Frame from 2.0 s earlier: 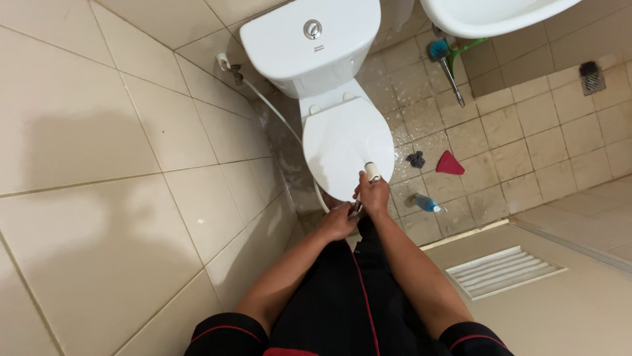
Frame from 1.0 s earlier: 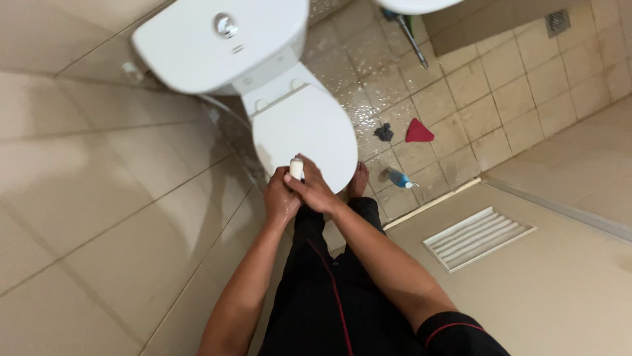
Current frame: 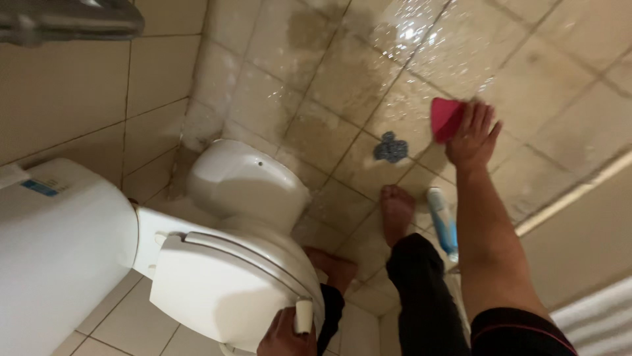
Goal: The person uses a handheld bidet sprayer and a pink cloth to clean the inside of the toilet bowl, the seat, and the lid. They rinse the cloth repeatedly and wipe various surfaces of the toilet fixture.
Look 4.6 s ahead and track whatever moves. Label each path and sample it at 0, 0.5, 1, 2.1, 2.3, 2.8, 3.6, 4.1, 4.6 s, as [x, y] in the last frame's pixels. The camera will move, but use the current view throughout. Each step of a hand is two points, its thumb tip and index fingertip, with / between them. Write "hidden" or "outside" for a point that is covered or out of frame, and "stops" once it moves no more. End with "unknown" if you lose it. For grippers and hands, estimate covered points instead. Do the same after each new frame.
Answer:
white handheld bidet sprayer: [304, 316] [308, 288] [321, 246] [321, 209] [322, 203] [344, 207] [317, 188] [324, 188] [296, 199]
pink cloth: [448, 119] [403, 133] [372, 152] hidden hidden hidden hidden hidden hidden
left hand: [305, 324]/[297, 306] [313, 288]/[303, 277] [327, 244]/[320, 243] [322, 219]/[312, 210] [320, 213]/[312, 204] [339, 215]/[333, 207] [317, 199]/[310, 193] [323, 197]/[316, 194] [298, 204]/[289, 199]
right hand: [450, 136]/[473, 103] [393, 147]/[418, 133] [361, 155]/[365, 152] [350, 118]/[351, 104] [354, 117]/[356, 103] [351, 121]/[352, 108] [339, 109]/[339, 97] [334, 110]/[333, 98] [346, 119]/[348, 108]

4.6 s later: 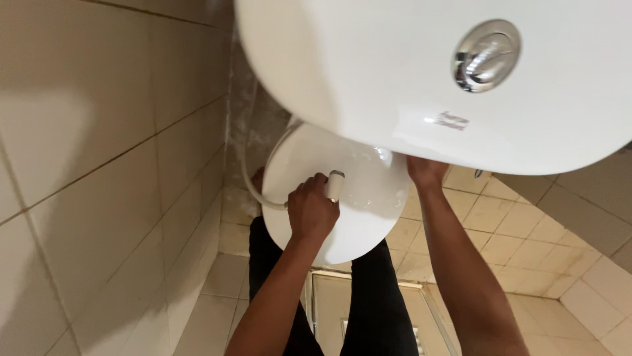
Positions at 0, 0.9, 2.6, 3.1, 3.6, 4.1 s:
white handheld bidet sprayer: [334, 187] [333, 178] [314, 176] [320, 181] [325, 160] [323, 155]
pink cloth: hidden hidden [377, 143] [337, 111] [398, 137] [393, 144]
left hand: [333, 194]/[326, 184] [336, 184]/[326, 177] [317, 188]/[306, 177] [323, 192]/[312, 182] [321, 162]/[314, 157] [323, 164]/[312, 159]
right hand: [415, 133]/[422, 123] [375, 123]/[376, 109] [387, 125]/[381, 124] [332, 121]/[337, 117] [386, 138]/[387, 127] [361, 121]/[356, 110]

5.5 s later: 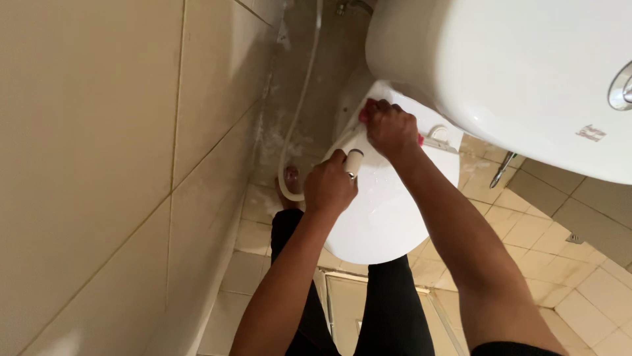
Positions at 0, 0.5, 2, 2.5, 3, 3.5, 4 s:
white handheld bidet sprayer: [354, 163] [356, 168] [373, 169] [348, 165] [328, 161] [360, 164] [398, 164]
pink cloth: [371, 113] [377, 104] [498, 199] [479, 201] [460, 203] [400, 205] [391, 243]
left hand: [354, 176]/[345, 165] [355, 176]/[346, 167] [370, 179]/[362, 169] [351, 177]/[340, 166] [330, 173]/[321, 151] [354, 175]/[347, 160] [387, 176]/[380, 164]
right hand: [372, 118]/[371, 112] [361, 131]/[363, 114] [501, 198]/[497, 192] [387, 147]/[390, 139] [462, 206]/[464, 195] [379, 212]/[391, 197] [365, 248]/[380, 229]

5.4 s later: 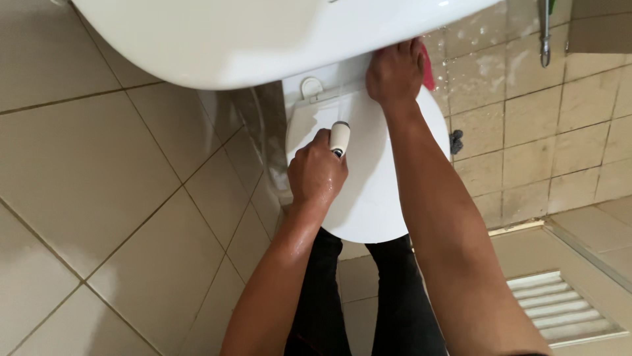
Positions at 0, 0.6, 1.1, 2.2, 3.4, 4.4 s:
white handheld bidet sprayer: [339, 138] [300, 140] [274, 155] [307, 129] [284, 116] [347, 138]
pink cloth: [425, 67] [350, 79] [326, 83] [444, 129] [442, 141] [442, 138]
left hand: [339, 152]/[329, 142] [303, 149]/[293, 134] [279, 161]/[270, 150] [302, 143]/[299, 139] [295, 121]/[287, 117] [352, 150]/[342, 142]
right hand: [377, 62]/[396, 36] [301, 85]/[307, 79] [300, 107]/[305, 104] [438, 141]/[451, 124] [431, 150]/[454, 132] [432, 148]/[456, 131]

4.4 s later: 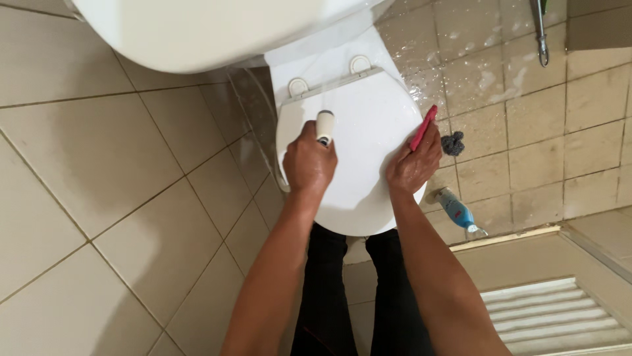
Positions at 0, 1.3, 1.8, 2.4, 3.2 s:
white handheld bidet sprayer: [324, 128] [320, 248] [272, 269] [246, 283] [234, 264]
pink cloth: [423, 129] [398, 230] [362, 237] [373, 281] [295, 108]
white toilet lid and seat: [354, 155] [354, 155] [354, 155] [328, 185] [269, 54]
left hand: [328, 139]/[319, 131] [322, 255]/[315, 241] [275, 271]/[268, 258] [250, 279]/[244, 273] [240, 260]/[230, 249]
right hand: [413, 138]/[436, 121] [409, 236]/[412, 226] [380, 224]/[377, 221] [387, 260]/[379, 245] [352, 23]/[336, 62]

